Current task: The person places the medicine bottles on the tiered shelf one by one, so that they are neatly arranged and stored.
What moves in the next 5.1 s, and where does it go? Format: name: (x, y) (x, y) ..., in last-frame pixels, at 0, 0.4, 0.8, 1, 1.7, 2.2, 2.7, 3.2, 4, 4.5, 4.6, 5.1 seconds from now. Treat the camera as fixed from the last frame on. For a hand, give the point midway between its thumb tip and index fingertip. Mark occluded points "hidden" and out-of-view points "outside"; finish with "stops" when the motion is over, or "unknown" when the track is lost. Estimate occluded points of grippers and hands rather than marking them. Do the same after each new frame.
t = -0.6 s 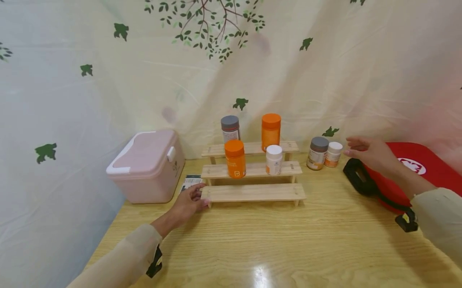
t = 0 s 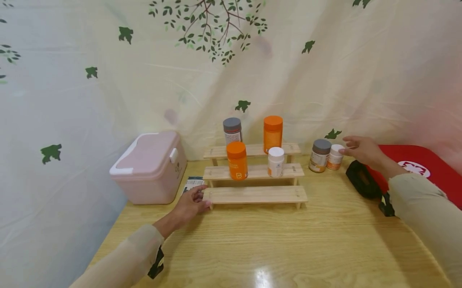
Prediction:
small white bottle with orange label: (335, 157) (335, 157) (335, 158) (335, 157) (337, 160) (347, 165) (339, 170) (316, 180) (259, 196) (242, 188) (242, 188) (238, 189)
right hand: (341, 144) (336, 146) (334, 148) (333, 148) (337, 149) (347, 156) (342, 164) (318, 172) (257, 188) (239, 181) (237, 182) (234, 183)

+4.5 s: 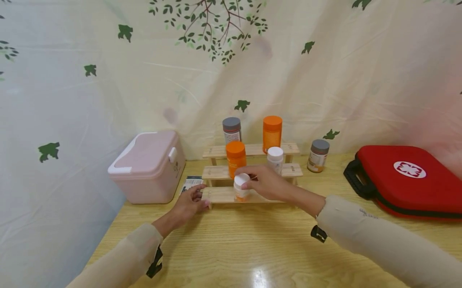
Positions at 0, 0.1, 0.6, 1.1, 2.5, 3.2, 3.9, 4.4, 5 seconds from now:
right hand: (238, 181) (237, 181) (233, 182) (233, 181) (326, 180) (331, 148) (320, 142) stops

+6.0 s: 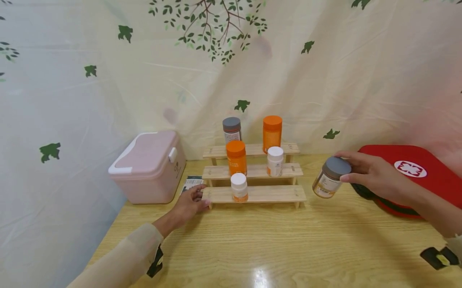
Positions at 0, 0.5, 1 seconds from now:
clear bottle with gray cap: (331, 177) (300, 178) (278, 180)
right hand: (337, 167) (305, 168) (279, 170)

